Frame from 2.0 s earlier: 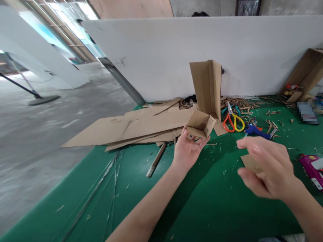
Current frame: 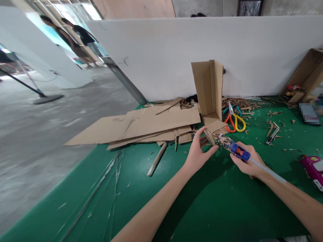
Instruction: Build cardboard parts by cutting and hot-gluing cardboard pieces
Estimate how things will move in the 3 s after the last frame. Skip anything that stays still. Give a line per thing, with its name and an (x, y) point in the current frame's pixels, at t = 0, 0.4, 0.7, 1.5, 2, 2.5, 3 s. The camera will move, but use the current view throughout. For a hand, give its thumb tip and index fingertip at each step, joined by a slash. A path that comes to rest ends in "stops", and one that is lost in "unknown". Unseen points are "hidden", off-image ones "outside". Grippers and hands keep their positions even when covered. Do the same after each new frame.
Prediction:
blue hot glue gun: (236, 149) (236, 150) (238, 149) (241, 147) (243, 145) (244, 143) (246, 141)
right hand: (231, 155)/(234, 156) (231, 154)/(234, 156) (231, 154)/(237, 156) (233, 152)/(238, 155) (234, 150)/(239, 154) (235, 149)/(239, 152) (236, 147)/(240, 149)

